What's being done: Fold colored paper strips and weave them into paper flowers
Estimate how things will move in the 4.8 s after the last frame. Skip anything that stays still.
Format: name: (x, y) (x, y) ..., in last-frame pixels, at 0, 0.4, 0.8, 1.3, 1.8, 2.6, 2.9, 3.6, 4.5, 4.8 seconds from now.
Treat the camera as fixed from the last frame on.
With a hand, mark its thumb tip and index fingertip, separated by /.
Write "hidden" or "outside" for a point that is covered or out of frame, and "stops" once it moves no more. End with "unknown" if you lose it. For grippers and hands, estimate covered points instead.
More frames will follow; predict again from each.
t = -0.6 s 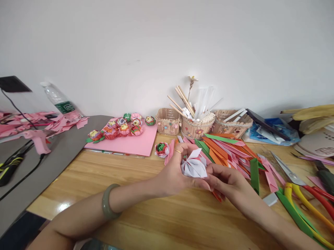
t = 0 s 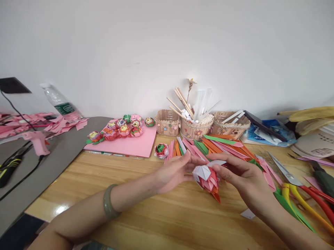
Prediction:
pink, orange and white folded paper flower: (207, 178) (206, 184) (206, 184) (207, 190) (203, 187) (201, 173) (196, 166) (195, 168) (194, 166) (205, 173)
left hand: (194, 155)/(204, 164) (205, 175)/(212, 172) (208, 175)/(203, 171) (207, 176)/(199, 169) (204, 174)/(201, 172) (209, 192)/(205, 165) (200, 174)/(196, 156) (203, 182)/(193, 159) (200, 173)/(195, 153) (199, 168)/(209, 165)
right hand: (211, 166)/(203, 159) (204, 173)/(201, 163) (205, 173)/(204, 170) (204, 173)/(203, 175) (203, 173)/(203, 176) (214, 175)/(209, 173) (202, 170)/(204, 177) (199, 174)/(204, 182) (207, 166)/(211, 175) (211, 161)/(206, 162)

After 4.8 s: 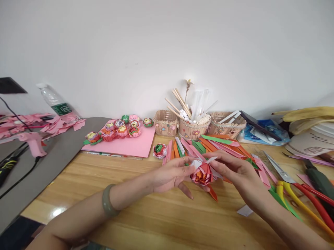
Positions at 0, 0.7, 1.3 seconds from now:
pink, orange and white folded paper flower: (202, 172) (204, 185) (199, 188)
left hand: (197, 167)/(206, 164) (204, 175)/(206, 171) (204, 173)/(197, 171)
right hand: (208, 160)/(204, 162) (199, 169)/(196, 167) (201, 172)/(199, 173)

